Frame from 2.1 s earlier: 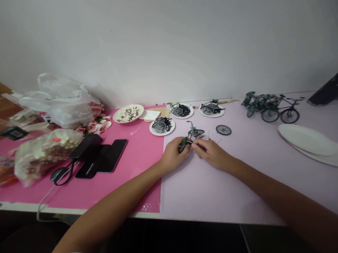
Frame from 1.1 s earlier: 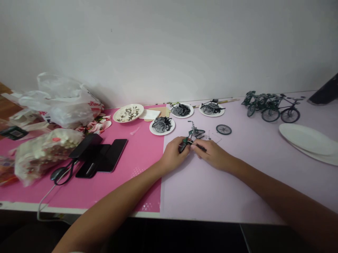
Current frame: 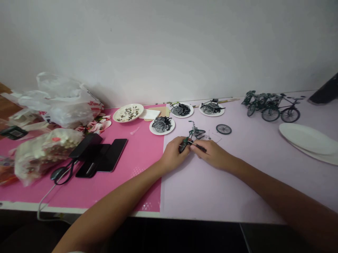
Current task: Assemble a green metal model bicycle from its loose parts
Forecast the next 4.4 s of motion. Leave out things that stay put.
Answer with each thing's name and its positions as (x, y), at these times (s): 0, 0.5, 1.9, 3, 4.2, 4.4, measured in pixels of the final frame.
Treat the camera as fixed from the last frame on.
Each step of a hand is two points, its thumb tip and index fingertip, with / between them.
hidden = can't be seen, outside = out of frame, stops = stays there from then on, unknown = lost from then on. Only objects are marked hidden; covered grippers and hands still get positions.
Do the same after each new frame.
right hand: (191, 147)/(198, 154) (191, 148)/(198, 155) (191, 147)/(196, 154) (193, 143)/(196, 146) (193, 143)/(196, 146) (193, 143)/(195, 144)

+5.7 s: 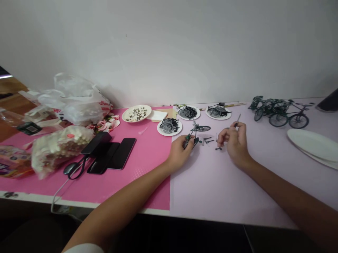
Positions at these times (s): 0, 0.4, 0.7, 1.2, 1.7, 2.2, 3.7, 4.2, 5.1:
green model bicycle frame: (195, 136) (193, 135) (195, 133) (196, 134) (194, 134) (195, 134) (196, 134) (200, 134) (204, 136)
small black screwdriver: (237, 123) (225, 129) (223, 131) (224, 131) (221, 132) (219, 134) (222, 133) (219, 136) (226, 129)
left hand: (192, 139)/(194, 138) (193, 137)/(194, 136) (197, 138)/(195, 135) (200, 143)/(197, 136) (197, 141)/(195, 136) (198, 141)/(195, 136) (199, 141)/(196, 136) (200, 143)/(198, 138) (198, 145)/(198, 139)
right hand: (229, 125)/(231, 129) (214, 132)/(221, 136) (207, 136)/(219, 136) (206, 139)/(221, 136) (204, 142)/(220, 138) (202, 145)/(218, 140) (204, 140)/(220, 140) (201, 144)/(218, 142) (211, 134)/(213, 134)

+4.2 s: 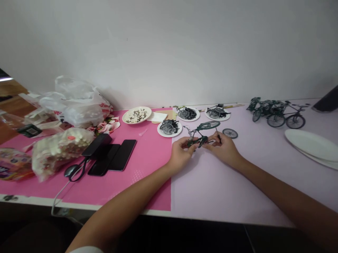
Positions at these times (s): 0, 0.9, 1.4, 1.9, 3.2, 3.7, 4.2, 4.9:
green model bicycle frame: (200, 135) (204, 137) (205, 138) (205, 142) (195, 133) (192, 135) (190, 134) (190, 123)
small black screwdriver: (219, 136) (225, 129) (224, 131) (219, 130) (217, 134) (221, 134) (243, 111) (225, 131)
left hand: (200, 144)/(198, 139) (198, 145)/(198, 140) (198, 145)/(199, 142) (199, 146)/(199, 144) (198, 140)/(195, 137) (194, 139)/(192, 138) (192, 139)/(190, 138) (196, 127)/(191, 126)
right hand: (201, 145)/(217, 143) (211, 135)/(213, 134) (207, 138)/(212, 135) (207, 142)/(214, 140) (203, 145)/(216, 141) (208, 139)/(221, 140) (230, 112)/(240, 120) (218, 140)/(228, 137)

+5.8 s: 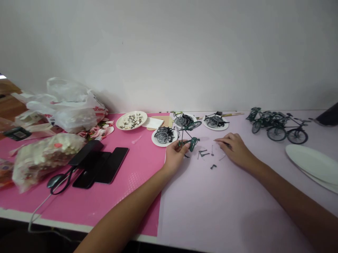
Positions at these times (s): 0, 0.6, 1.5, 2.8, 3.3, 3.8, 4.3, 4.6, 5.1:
small black screwdriver: (223, 142) (221, 145) (218, 149) stops
right hand: (218, 142)/(213, 142) (211, 155)/(210, 157) (229, 140)/(227, 144) (229, 142)/(230, 145) (230, 144)/(230, 145) (226, 146)/(227, 147) (223, 146)/(222, 148) (224, 147)/(225, 148) (223, 143)/(225, 146)

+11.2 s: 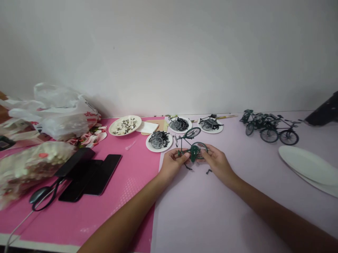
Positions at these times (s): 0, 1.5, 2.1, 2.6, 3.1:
model bicycle wheel: (200, 151) (197, 155) stops
right hand: (200, 149)/(197, 146) (196, 156)/(197, 148) stops

